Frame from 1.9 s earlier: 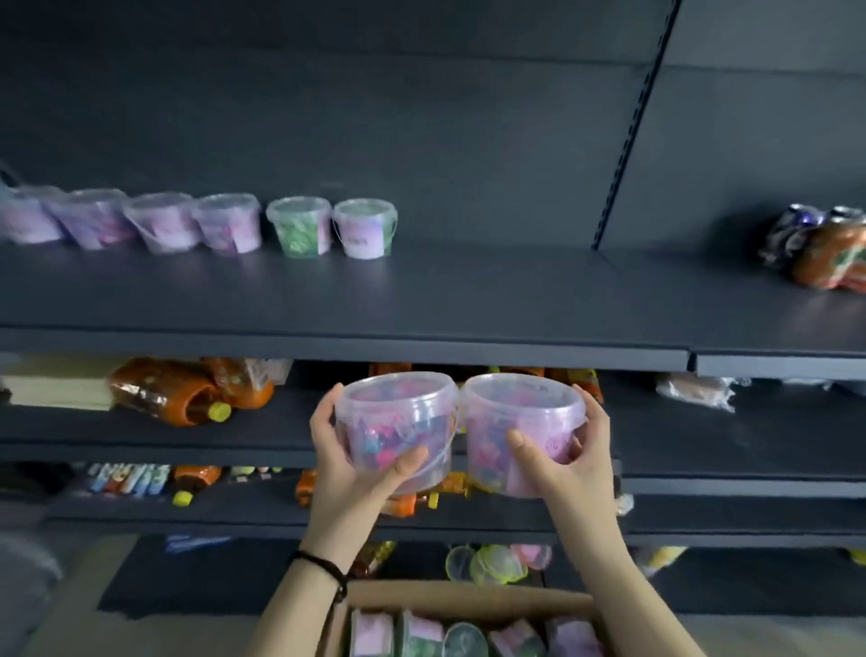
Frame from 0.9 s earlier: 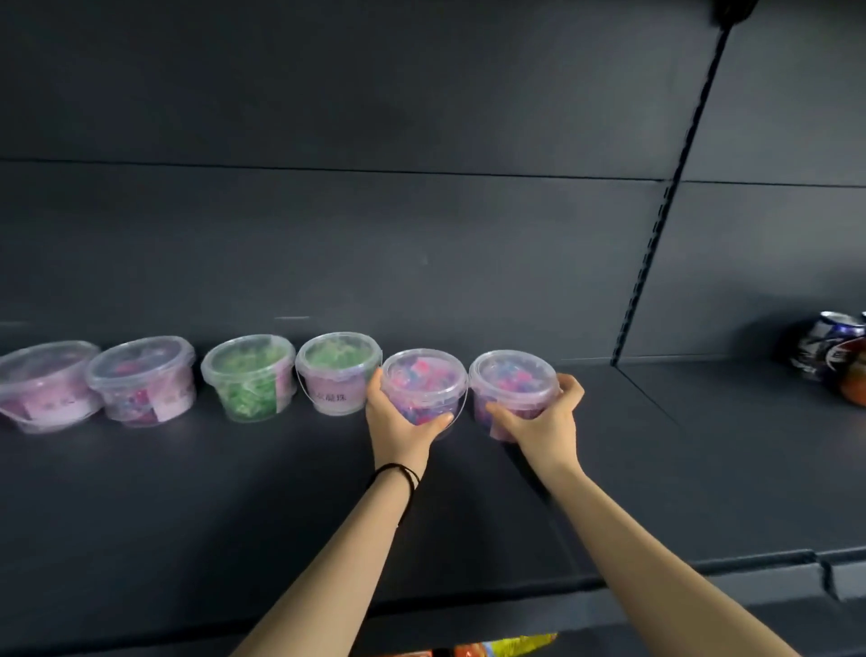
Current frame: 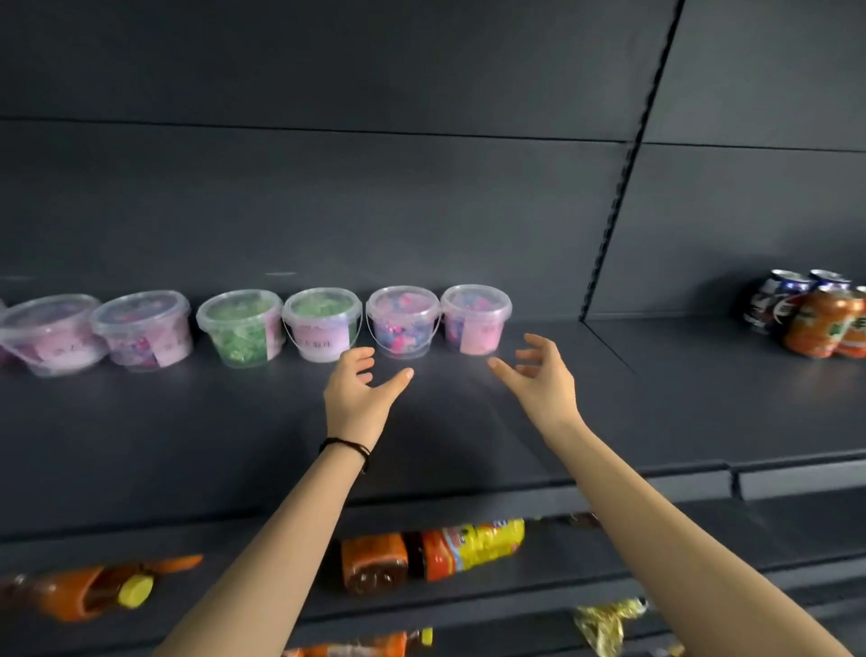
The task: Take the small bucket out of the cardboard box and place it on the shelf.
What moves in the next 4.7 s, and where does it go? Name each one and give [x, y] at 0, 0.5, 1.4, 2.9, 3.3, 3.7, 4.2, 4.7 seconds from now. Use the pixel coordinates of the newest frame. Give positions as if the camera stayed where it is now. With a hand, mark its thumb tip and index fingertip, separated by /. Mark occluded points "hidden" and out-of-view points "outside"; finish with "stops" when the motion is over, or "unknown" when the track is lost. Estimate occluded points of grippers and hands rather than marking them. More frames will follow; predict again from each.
left hand: [410, 370]/[374, 350] outside outside outside outside outside outside outside
right hand: [489, 359]/[525, 334] outside outside outside outside outside outside/[278, 643] outside

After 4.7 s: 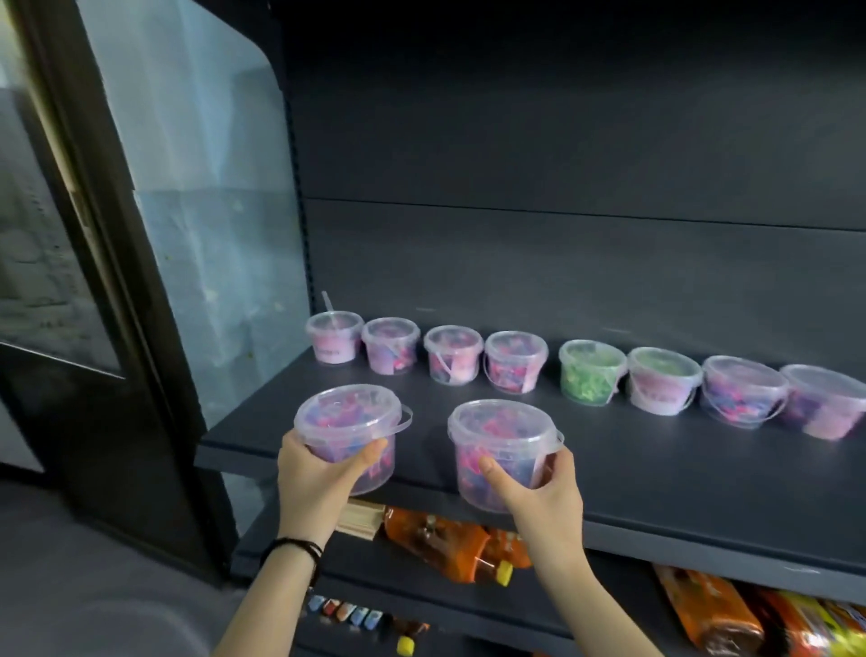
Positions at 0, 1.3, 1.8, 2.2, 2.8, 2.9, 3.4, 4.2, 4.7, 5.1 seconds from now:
small bucket of pink and blue pods: [349, 436] [311, 361] [305, 364] stops
small bucket of pink and blue pods: [502, 452] [379, 374] [369, 374] stops
left hand: [382, 446]/[340, 420] [321, 372]/[304, 345] [327, 390]/[316, 373] [524, 532]/[512, 497] outside outside outside outside outside outside
right hand: [479, 462]/[529, 432] [350, 385]/[387, 363] [409, 406]/[440, 392] [629, 571]/[667, 537] outside outside outside outside outside outside

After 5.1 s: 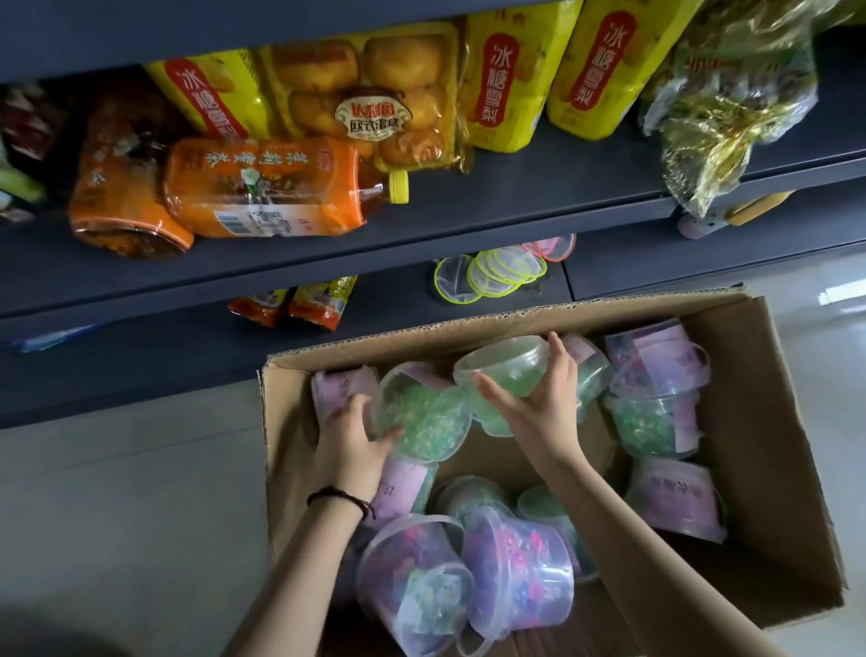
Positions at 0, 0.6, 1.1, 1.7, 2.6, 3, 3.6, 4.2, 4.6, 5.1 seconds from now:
small bucket of green pods: [421, 412] [422, 404] [410, 394] hidden hidden hidden hidden hidden hidden hidden
small bucket of green pods: [505, 383] [512, 387] [555, 384] hidden hidden hidden hidden hidden hidden hidden
left hand: [403, 426]/[372, 399] [439, 386]/[375, 399] [465, 401]/[344, 357] unknown
right hand: [472, 379]/[548, 334] [474, 399]/[548, 343] [516, 402]/[593, 328] unknown

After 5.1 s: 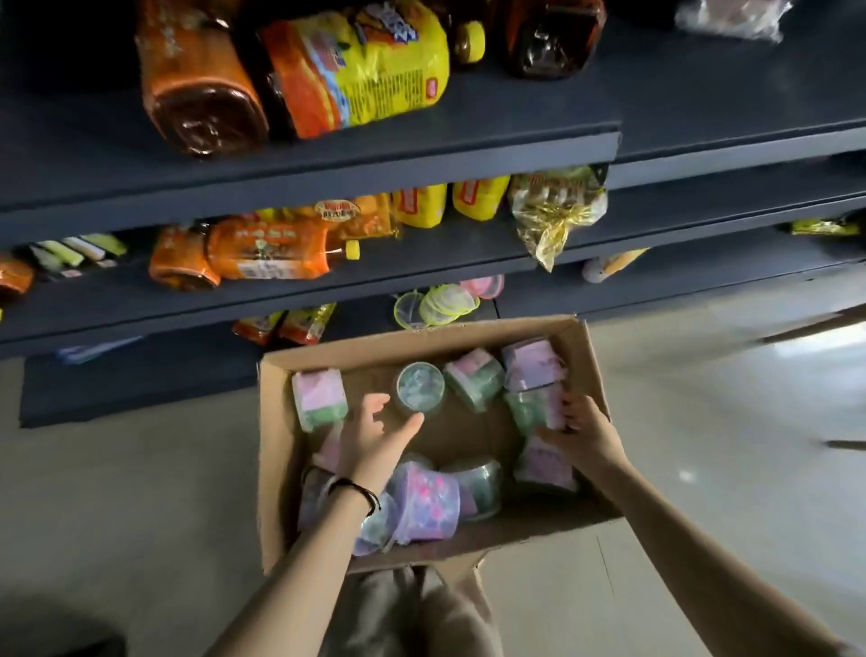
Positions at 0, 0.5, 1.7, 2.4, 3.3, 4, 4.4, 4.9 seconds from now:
small bucket of green pods: [475, 378] [475, 378] [450, 430] [442, 426] hidden [408, 405] [246, 290] hidden
small bucket of pink and blue pods: [533, 363] [528, 366] [473, 378] [476, 375] [471, 388] [492, 371] [515, 211] hidden
left hand: [423, 416]/[391, 399] [483, 384]/[444, 362] [437, 441]/[412, 398] [443, 403]/[402, 407] unknown
right hand: [531, 433]/[556, 404] [507, 371]/[552, 349] [473, 406]/[491, 352] [463, 388]/[487, 353] [456, 370]/[501, 403] [470, 373]/[526, 351] [465, 270]/[599, 122] unknown

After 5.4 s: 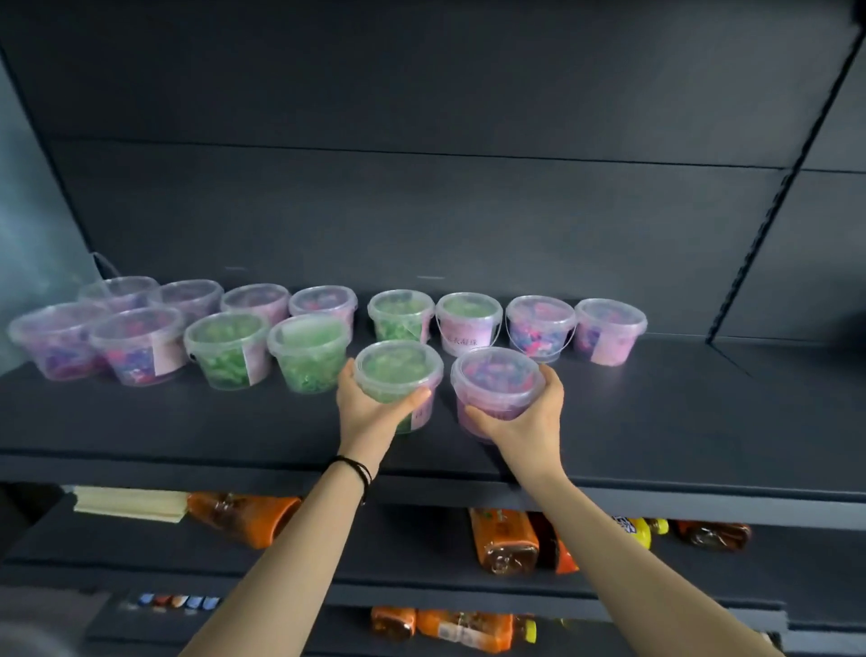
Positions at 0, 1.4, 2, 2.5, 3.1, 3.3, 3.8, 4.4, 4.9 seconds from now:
small bucket of green pods: [398, 383] [386, 359] stops
small bucket of pink and blue pods: [497, 390] [466, 360] stops
small bucket of pink and blue pods: outside outside outside outside outside outside outside [646, 507] [575, 373]
small bucket of pink and blue pods: outside outside outside outside outside outside outside [764, 510] [671, 385]
left hand: [429, 390]/[370, 355] outside outside outside outside outside outside [700, 524]/[596, 459] [608, 392]/[553, 351]
right hand: [462, 411]/[530, 359] outside/[756, 648] outside outside outside outside outside [737, 516]/[763, 467] [635, 401]/[686, 376]

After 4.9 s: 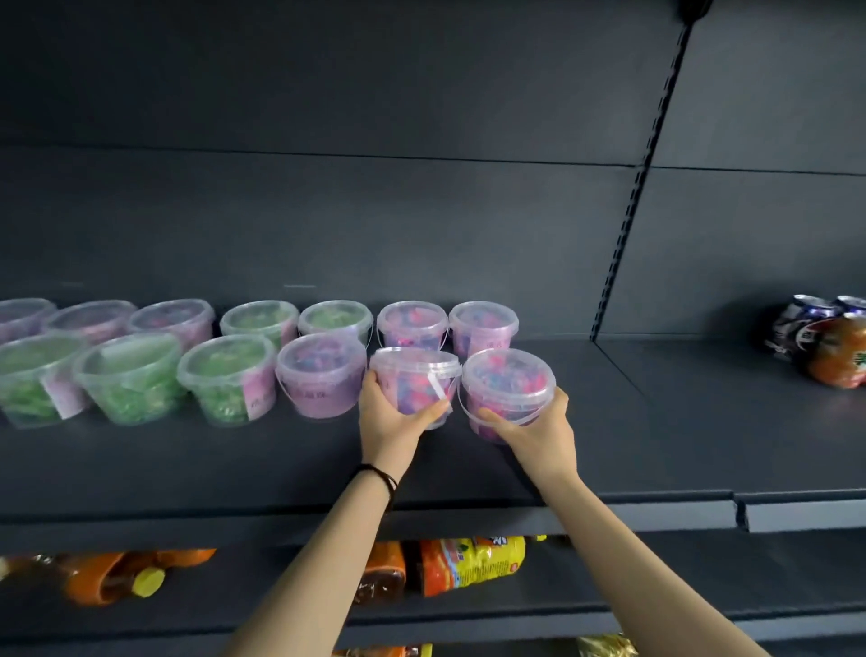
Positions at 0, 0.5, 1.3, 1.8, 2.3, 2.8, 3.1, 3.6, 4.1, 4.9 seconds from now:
small bucket of pink and blue pods: [507, 392] [494, 370] [500, 380] stops
small bucket of green pods: outside outside outside outside outside outside outside outside outside [62, 523]
left hand: [449, 402]/[396, 362] [441, 400]/[396, 361] outside outside outside outside outside outside outside outside
right hand: [473, 411]/[535, 380] [467, 391]/[520, 369] outside outside outside outside outside outside outside/[613, 656] outside/[143, 443]

